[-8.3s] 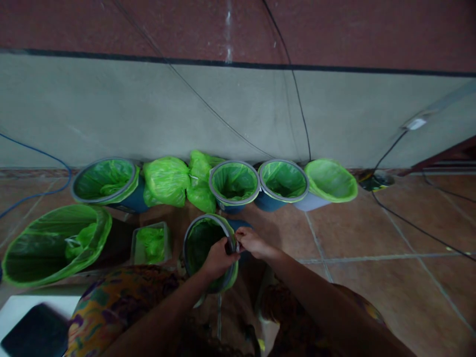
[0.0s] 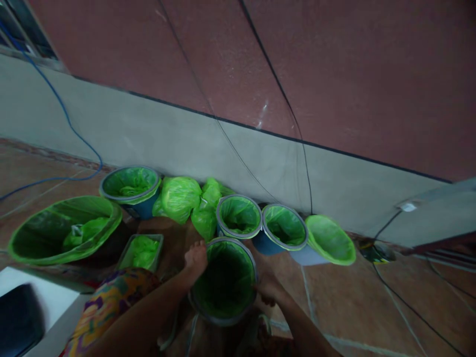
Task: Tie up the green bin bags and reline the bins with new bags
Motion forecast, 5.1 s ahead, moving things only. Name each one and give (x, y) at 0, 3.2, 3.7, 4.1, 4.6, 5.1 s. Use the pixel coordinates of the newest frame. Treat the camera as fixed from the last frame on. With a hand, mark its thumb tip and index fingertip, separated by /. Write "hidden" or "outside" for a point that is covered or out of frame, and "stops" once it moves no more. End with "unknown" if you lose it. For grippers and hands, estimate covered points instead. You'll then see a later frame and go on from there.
blue bin with grey rim and green liner: (224, 280) (298, 288) (355, 306) (355, 302) stops
left hand: (201, 254)/(203, 249) (278, 274)/(276, 271) (328, 281)/(329, 277) (326, 276)/(322, 270) (270, 208)/(268, 204) (268, 213)/(265, 209)

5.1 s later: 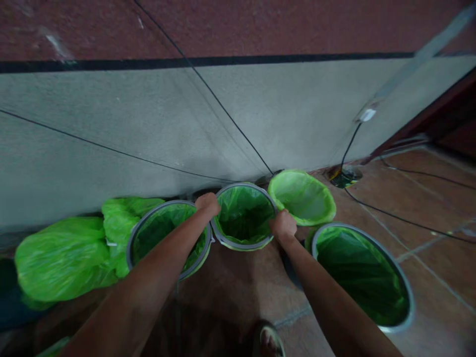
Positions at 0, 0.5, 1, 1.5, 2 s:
left hand: (217, 210)/(213, 205) (215, 206)/(210, 203) (213, 206)/(210, 203) (189, 205)/(184, 198) (132, 260)/(132, 254)

